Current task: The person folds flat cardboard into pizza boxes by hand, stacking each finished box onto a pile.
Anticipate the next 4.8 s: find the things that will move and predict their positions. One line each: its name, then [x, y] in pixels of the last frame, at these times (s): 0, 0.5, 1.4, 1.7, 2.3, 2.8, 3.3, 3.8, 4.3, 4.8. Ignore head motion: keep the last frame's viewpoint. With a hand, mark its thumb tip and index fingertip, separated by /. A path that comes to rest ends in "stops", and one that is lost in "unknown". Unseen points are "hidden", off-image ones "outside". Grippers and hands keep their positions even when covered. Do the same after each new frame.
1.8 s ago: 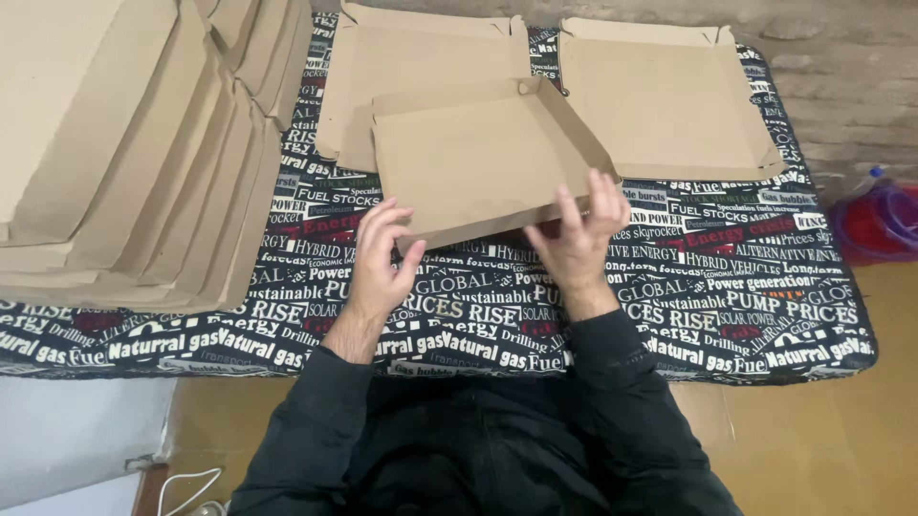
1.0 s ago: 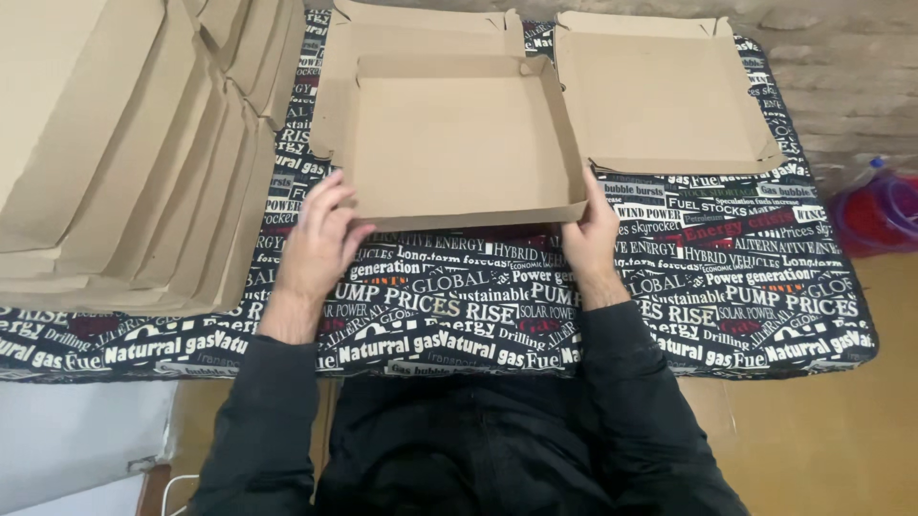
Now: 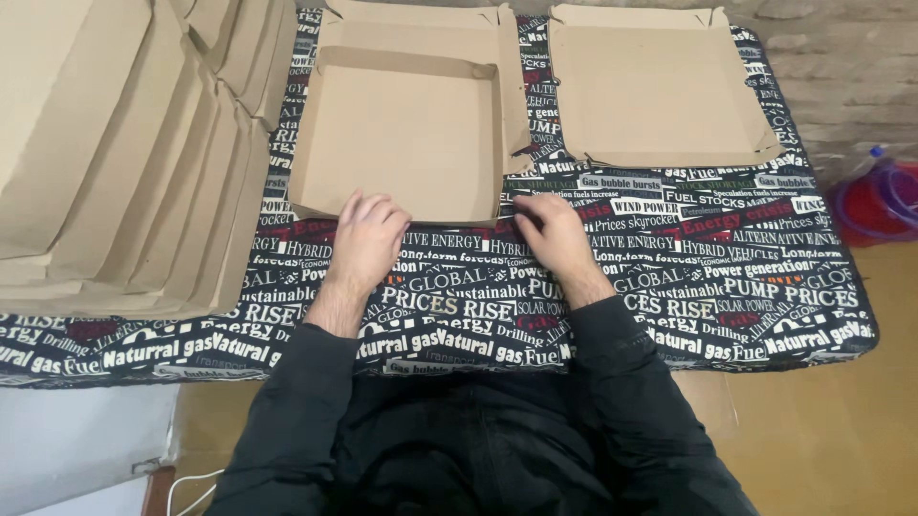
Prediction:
cardboard pizza box lid: [657, 87] [659, 90] [682, 64] [702, 89] [685, 191] [678, 183] [674, 177] [693, 184] [690, 184] [679, 186]
left hand: [409, 227]/[409, 220] [411, 227]/[408, 218] [405, 226]/[406, 224] [444, 239]/[439, 219] [572, 263]/[569, 257] [551, 261]/[554, 255] [561, 258]/[565, 249] [564, 272]/[571, 270] [561, 268]/[564, 266] [568, 269]/[561, 260]
right hand: [519, 218]/[514, 199] [603, 160]/[608, 150] [688, 78]/[688, 81] [690, 135]/[688, 153] [626, 257]/[632, 246] [612, 272]/[621, 260] [634, 262]/[620, 250] [618, 273]/[608, 270] [613, 273]/[603, 273] [609, 272]/[606, 269]

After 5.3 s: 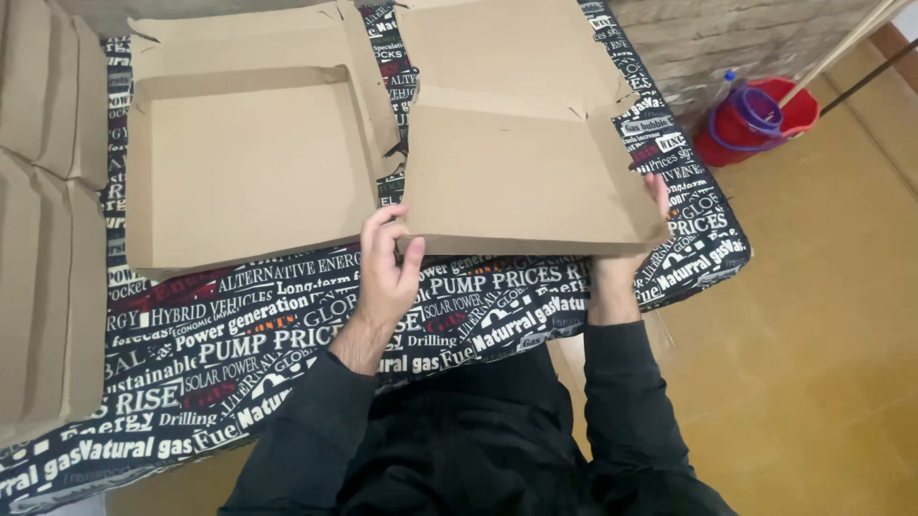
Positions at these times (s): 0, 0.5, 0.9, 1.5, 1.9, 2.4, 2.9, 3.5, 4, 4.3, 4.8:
cardboard pizza box lid: [526, 175] [548, 152] [533, 163] [535, 164] [527, 166] [527, 167] [499, 180] [529, 168] [531, 169] [527, 170] [510, 173]
left hand: [419, 236]/[409, 237] [462, 268]/[454, 221] [459, 253]/[450, 243] [458, 254]/[458, 249] [471, 262]/[461, 231] [417, 236]/[408, 230] [431, 243]/[371, 184] [462, 265]/[455, 267] [465, 265]/[465, 264] [472, 267]/[462, 240] [404, 240]/[401, 238]
right hand: [628, 201]/[661, 181] [549, 226]/[536, 219] [528, 233]/[514, 217] [517, 242]/[503, 231] [512, 248]/[500, 238] [579, 219]/[699, 193] [563, 223]/[570, 222] [530, 227]/[516, 217] [521, 242]/[504, 239] [519, 243]/[502, 239] [585, 206]/[677, 190]

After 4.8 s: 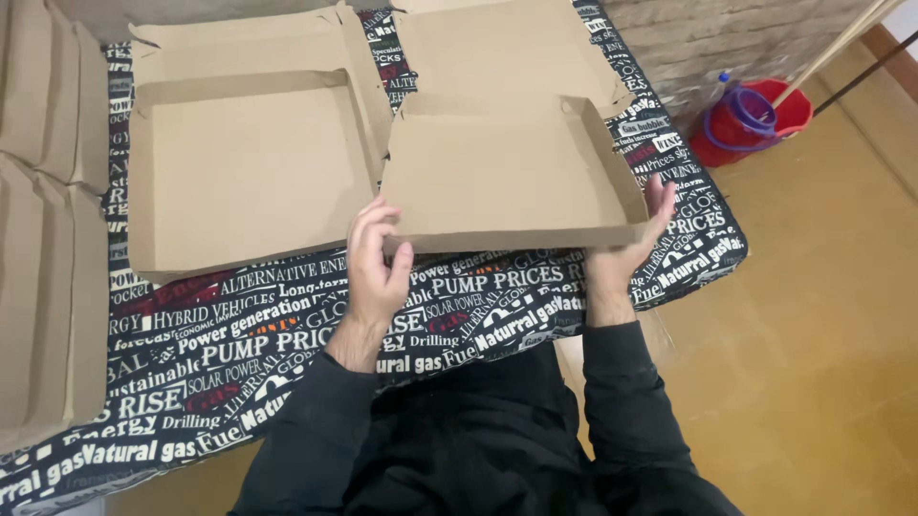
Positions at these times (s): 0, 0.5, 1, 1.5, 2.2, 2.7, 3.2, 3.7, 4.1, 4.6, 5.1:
cardboard pizza box base: [251, 173] [251, 173] [251, 173] [251, 173] [251, 173] [251, 173] [252, 168] [253, 168] [231, 186] [249, 244] hidden
cardboard pizza box lid: [509, 172] [524, 174] [520, 171] [525, 168] [517, 172] [563, 115] [440, 28] [270, 18] [211, 88] [237, 155] [261, 162]
left hand: [406, 238]/[402, 237] [455, 267]/[449, 225] [456, 267]/[447, 267] [462, 264]/[459, 262] [463, 262]/[459, 257] [375, 253]/[356, 232] [230, 279]/[130, 244] [211, 273]/[145, 244] [197, 272]/[151, 241] [198, 267]/[157, 247] [226, 274]/[158, 240]
right hand: [584, 204]/[674, 188] [535, 232]/[527, 225] [532, 235]/[519, 227] [528, 239]/[511, 233] [554, 240]/[537, 249] [610, 180]/[615, 185] [487, 20]/[484, 8] [325, 70]/[306, 9] [269, 127]/[237, 87] [276, 212]/[243, 186] [300, 226]/[302, 193]

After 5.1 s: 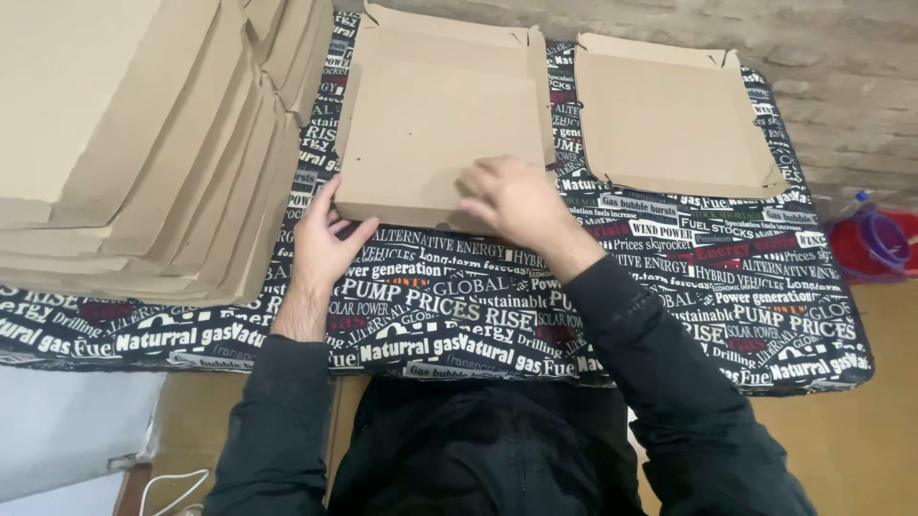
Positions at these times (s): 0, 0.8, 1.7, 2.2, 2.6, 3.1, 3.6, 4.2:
left hand: [376, 224]/[336, 178] [354, 207]/[335, 182] [354, 205]/[337, 184] [354, 206]/[338, 184] [459, 246]/[457, 204] [521, 224]/[537, 205] [518, 224]/[532, 212] [479, 225]/[467, 252]
right hand: [454, 205]/[461, 177] [523, 197]/[535, 213] [540, 192]/[532, 206] [545, 194]/[542, 206] [543, 218]/[544, 213] [531, 224]/[536, 218] [552, 219]/[557, 210] [551, 211]/[561, 215]

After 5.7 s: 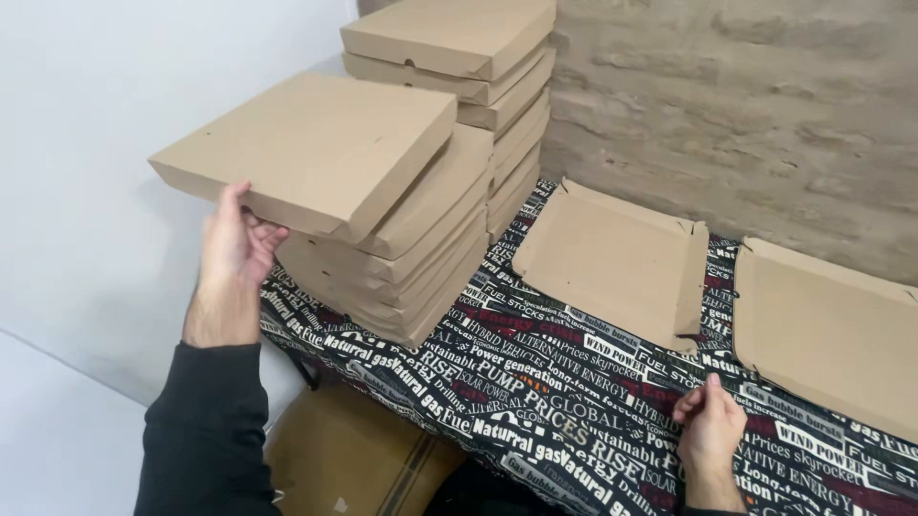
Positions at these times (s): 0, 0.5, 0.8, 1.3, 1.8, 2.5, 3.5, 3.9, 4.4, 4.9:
cardboard pizza box lid: [308, 146] [357, 142] [385, 154] stops
cardboard pizza box base: [614, 262] [614, 262] [614, 262] [616, 255] [618, 249] [689, 308] [665, 322] [669, 318] [674, 336] [718, 341]
left hand: [247, 185]/[248, 193] [296, 169]/[303, 224] [385, 239]/[361, 276] [631, 327]/[632, 300] [635, 313]/[628, 311] [615, 326]/[617, 324] [606, 380]/[598, 377] [614, 364]/[605, 360] [578, 345]/[566, 340] [620, 395]/[622, 371]
right hand: [713, 376]/[692, 399] [709, 375]/[693, 399] [700, 371]/[685, 400] [699, 376]/[682, 404] [699, 376]/[684, 402] [721, 376]/[801, 366] [673, 385]/[660, 371] [705, 384]/[742, 359] [753, 392]/[816, 378] [680, 383]/[661, 365]

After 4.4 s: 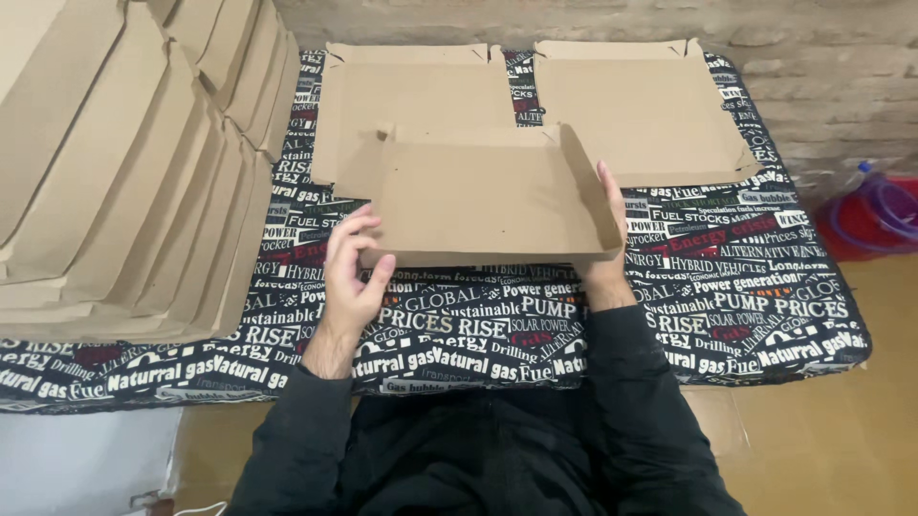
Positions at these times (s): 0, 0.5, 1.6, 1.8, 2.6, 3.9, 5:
cardboard pizza box base: [485, 193] [524, 180] [515, 178] [512, 178] [495, 181] [500, 183] [508, 182]
left hand: [392, 252]/[380, 252] [457, 277]/[451, 253] [452, 260]/[442, 239] [444, 256]/[437, 249] [383, 239]/[380, 227] [455, 270]/[442, 247] [390, 245]/[364, 212]
right hand: [571, 209]/[612, 175] [510, 233]/[488, 225] [502, 239]/[477, 233] [499, 245]/[489, 226] [574, 207]/[599, 182] [501, 244]/[478, 242] [565, 201]/[569, 193]

